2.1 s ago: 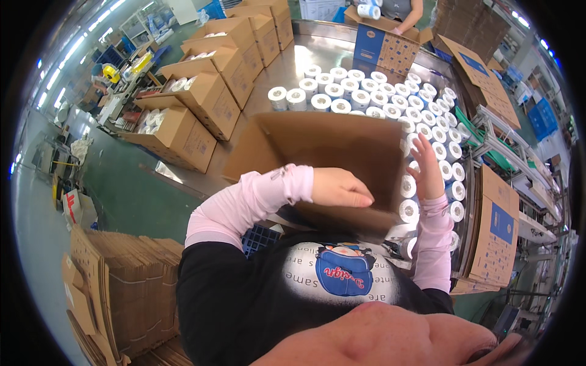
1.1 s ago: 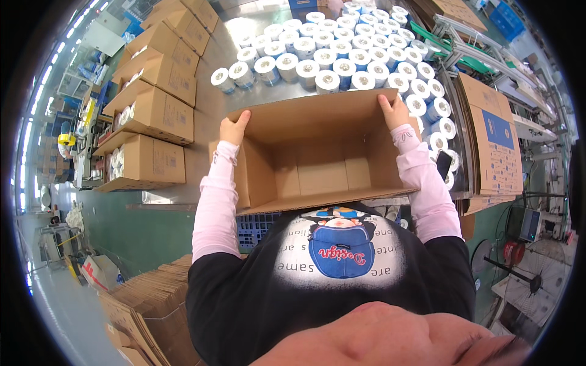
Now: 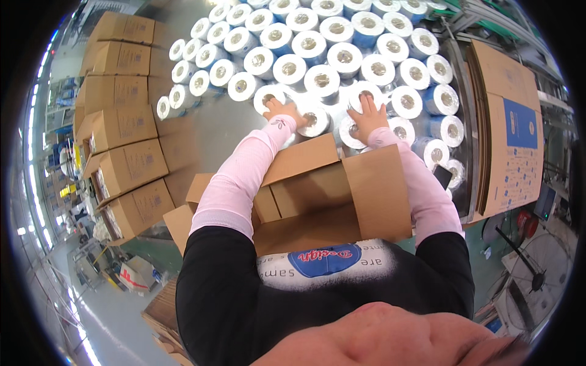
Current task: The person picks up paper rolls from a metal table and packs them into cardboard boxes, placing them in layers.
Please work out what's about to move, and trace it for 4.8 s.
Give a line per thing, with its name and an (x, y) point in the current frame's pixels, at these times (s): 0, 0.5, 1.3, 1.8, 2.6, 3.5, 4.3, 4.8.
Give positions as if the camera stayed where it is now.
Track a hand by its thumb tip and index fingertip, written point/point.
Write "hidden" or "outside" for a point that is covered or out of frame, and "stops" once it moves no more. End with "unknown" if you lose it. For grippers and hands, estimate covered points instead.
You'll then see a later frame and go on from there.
brown cardboard box with blue print: (302, 197) (302, 197) (279, 198) (295, 188) (295, 188) (268, 197) (280, 186) (280, 186)
pair of wrapped paper rolls: (290, 110) (223, 93) (307, 189) (294, 188) stops
pair of wrapped paper rolls: (361, 115) (385, 81) (325, 182) stops
pair of wrapped paper rolls: hidden hidden (289, 104) (304, 77) (170, 197) (241, 207) stops
pair of wrapped paper rolls: hidden hidden (393, 103) (393, 103) (434, 81) (266, 206) stops
pair of wrapped paper rolls: hidden hidden hidden hidden hidden hidden (316, 71) (266, 73)
pair of wrapped paper rolls: hidden hidden hidden hidden hidden hidden (362, 112) (371, 89)
left hand: (305, 118)/(291, 104) (228, 108)/(223, 90) (320, 200)/(323, 181) (314, 82)/(299, 67) (186, 194)/(182, 160) (207, 175)/(210, 163) (325, 78)/(317, 64) (248, 96)/(251, 78)
right hand: (359, 125)/(352, 106) (375, 96)/(373, 88) (314, 182)/(299, 159) (377, 143)/(373, 124) (443, 91)/(425, 77) (312, 183)/(305, 159) (364, 129)/(357, 113) (375, 93)/(378, 85)

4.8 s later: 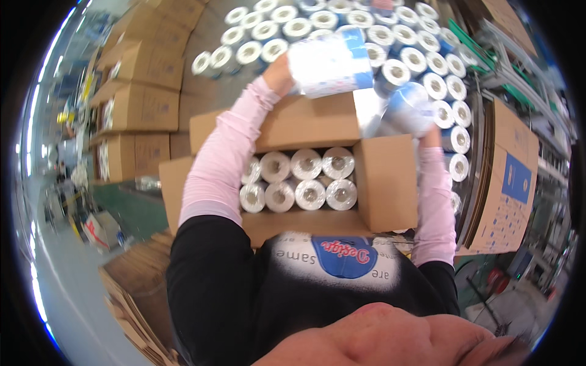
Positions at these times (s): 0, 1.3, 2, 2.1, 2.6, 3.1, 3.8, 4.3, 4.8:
pair of wrapped paper rolls: (330, 64) (240, 184) (240, 184) (240, 184) (240, 184) (240, 184) (240, 184) hidden hidden
pair of wrapped paper rolls: (403, 112) (270, 182) (270, 182) (270, 182) (270, 182) (270, 182) hidden hidden hidden
pair of wrapped paper rolls: hidden (278, 100) (299, 64) (289, 46) (299, 183) stops
pair of wrapped paper rolls: hidden (428, 100) (395, 131) (388, 138) (338, 182) stops
pair of wrapped paper rolls: hidden hidden hidden hidden hidden (357, 77) (367, 70) (367, 74) (209, 199)
pair of wrapped paper rolls: hidden hidden hidden hidden hidden hidden (425, 86) (375, 118) (248, 205)
left hand: (309, 76)/(316, 62) (280, 96)/(273, 90) (282, 67)/(280, 61) (267, 59)/(271, 49) (303, 193)/(310, 180) (262, 110)/(260, 107) (372, 90)/(366, 73) (342, 69)/(335, 63) (202, 202)/(208, 188)
right hand: (407, 116)/(410, 111) (420, 100)/(423, 88) (391, 141)/(398, 135) (401, 127)/(406, 121) (345, 186)/(338, 182) (357, 183)/(370, 153) (425, 93)/(413, 76) (388, 145)/(389, 136) (287, 180)/(278, 165)

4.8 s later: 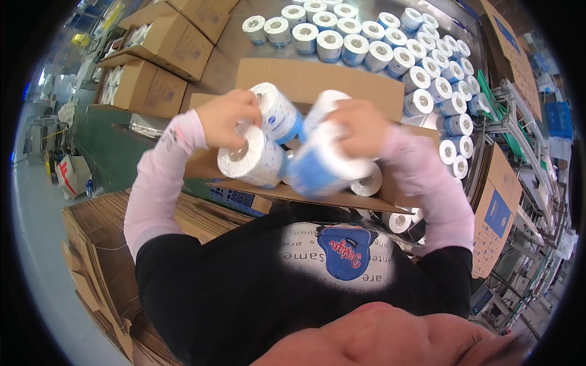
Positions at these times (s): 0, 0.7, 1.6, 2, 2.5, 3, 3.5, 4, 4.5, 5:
brown cardboard box with blue print: (307, 137) (307, 137) (307, 137) (307, 137) (322, 139) (326, 144) (325, 150) (274, 97) (271, 8) (259, 2)
pair of wrapped paper rolls: (325, 146) hidden hidden (298, 165) (298, 165) (298, 165) (298, 165) hidden hidden hidden
pair of wrapped paper rolls: hidden (424, 92) (435, 82) (339, 143) (345, 167) (345, 167) (345, 167) hidden hidden hidden
pair of wrapped paper rolls: hidden (463, 156) (415, 154) (420, 165) (381, 200) hidden hidden hidden hidden hidden
left hand: (243, 139)/(256, 126) (393, 101)/(400, 89) (416, 74)/(416, 66) (328, 149)/(342, 133) (211, 120)/(205, 99) (268, 204)/(262, 170) (256, 150)/(232, 124) (215, 105)/(219, 107) (284, 34)/(288, 38) (273, 178)/(271, 177)
right hand: (344, 145)/(335, 130) (415, 157)/(427, 143) (399, 158)/(404, 153) (429, 153)/(422, 134) (391, 202)/(392, 185) (383, 154)/(384, 161) (405, 176)/(399, 168) (319, 128)/(325, 101) (292, 36)/(307, 17) (446, 214)/(455, 213)

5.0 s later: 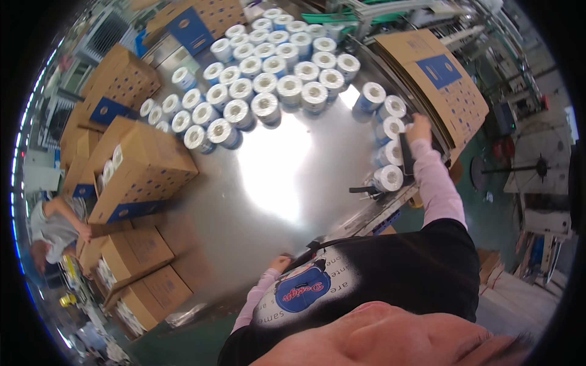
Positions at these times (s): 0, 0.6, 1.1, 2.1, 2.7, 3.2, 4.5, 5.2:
brown cardboard box with blue print: (435, 81) (441, 83) (459, 44) (270, 217) (295, 222) (306, 197) (291, 212) (302, 208)
left hand: (296, 253)/(295, 254) (316, 232)/(310, 229) (315, 218)/(305, 214) (172, 238)/(164, 235) (288, 327)/(214, 296) (318, 286)/(294, 249) (376, 216)/(355, 197) (230, 235)/(223, 229)
right hand: (413, 123)/(417, 114) (446, 129)/(449, 120) (508, 103)/(508, 98) (361, 173)/(350, 165) (355, 217)/(358, 200) (345, 203)/(347, 195) (347, 129)/(335, 104) (356, 139)/(346, 128)

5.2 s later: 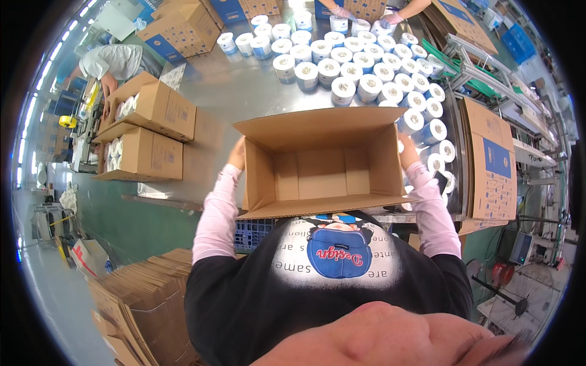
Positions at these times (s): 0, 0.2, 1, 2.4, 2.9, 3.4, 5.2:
brown cardboard box with blue print: (320, 163) (322, 153) (337, 146) (337, 146) (337, 146) (338, 151) (318, 151)
pair of wrapped paper rolls: (318, 73) (318, 73) (340, 78) (329, 144) (344, 164) (335, 162) (335, 162)
pair of wrapped paper rolls: (356, 89) (356, 89) (356, 89) (415, 94) (372, 161) (363, 167) (363, 167)
left hand: (252, 141)/(250, 136) (248, 118)/(247, 111) (342, 94)/(333, 85) (316, 148)/(317, 135) (344, 176)/(344, 168) (369, 96)/(371, 89) (302, 130)/(309, 121)
right hand: (398, 147)/(396, 134) (390, 110)/(397, 105) (392, 110)/(392, 100) (445, 84)/(434, 76) (380, 167)/(375, 161) (379, 131)/(382, 131) (352, 118)/(347, 106)

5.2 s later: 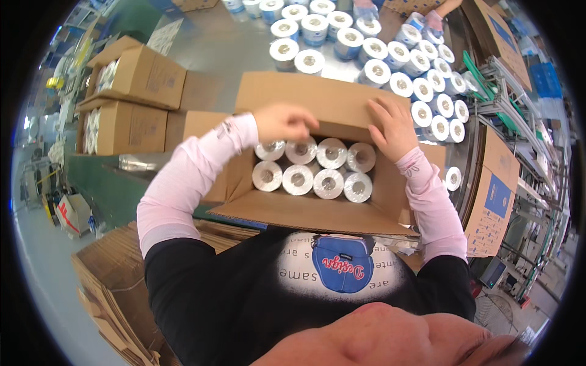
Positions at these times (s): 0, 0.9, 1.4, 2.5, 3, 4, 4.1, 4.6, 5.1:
brown cardboard box with blue print: (316, 156) (321, 161) (321, 161) (321, 161) (321, 161) (306, 159) (297, 166) (309, 167) (309, 167)
pair of wrapped paper rolls: (297, 58) (329, 57) (256, 164) hidden (286, 170) (286, 170) (286, 170) hidden hidden
pair of wrapped paper rolls: hidden (409, 125) (310, 163) (302, 168) (302, 168) (302, 168) (302, 168) hidden hidden
pair of wrapped paper rolls: hidden hidden (287, 36) (354, 65) (373, 73) (331, 169) stops
pair of wrapped paper rolls: hidden hidden hidden (429, 135) (414, 142) (363, 166) stops
pair of wrapped paper rolls: hidden hidden hidden hidden hidden (447, 107) (447, 107) (434, 103) (413, 156)
left hand: (302, 135)/(312, 124) (311, 55)/(303, 48) (254, 173)/(265, 162) (353, 64)/(353, 59) (364, 69)/(371, 63) (328, 91)/(330, 81) (343, 104)/(344, 96) (381, 83)/(379, 70) (366, 62)/(361, 54)
right hand: (365, 134)/(363, 116) (418, 121)/(419, 114) (316, 176)/(306, 160) (428, 137)/(424, 130) (413, 152)/(415, 150) (404, 153)/(411, 134) (395, 153)/(401, 134) (427, 109)/(421, 102) (400, 159)/(401, 158)

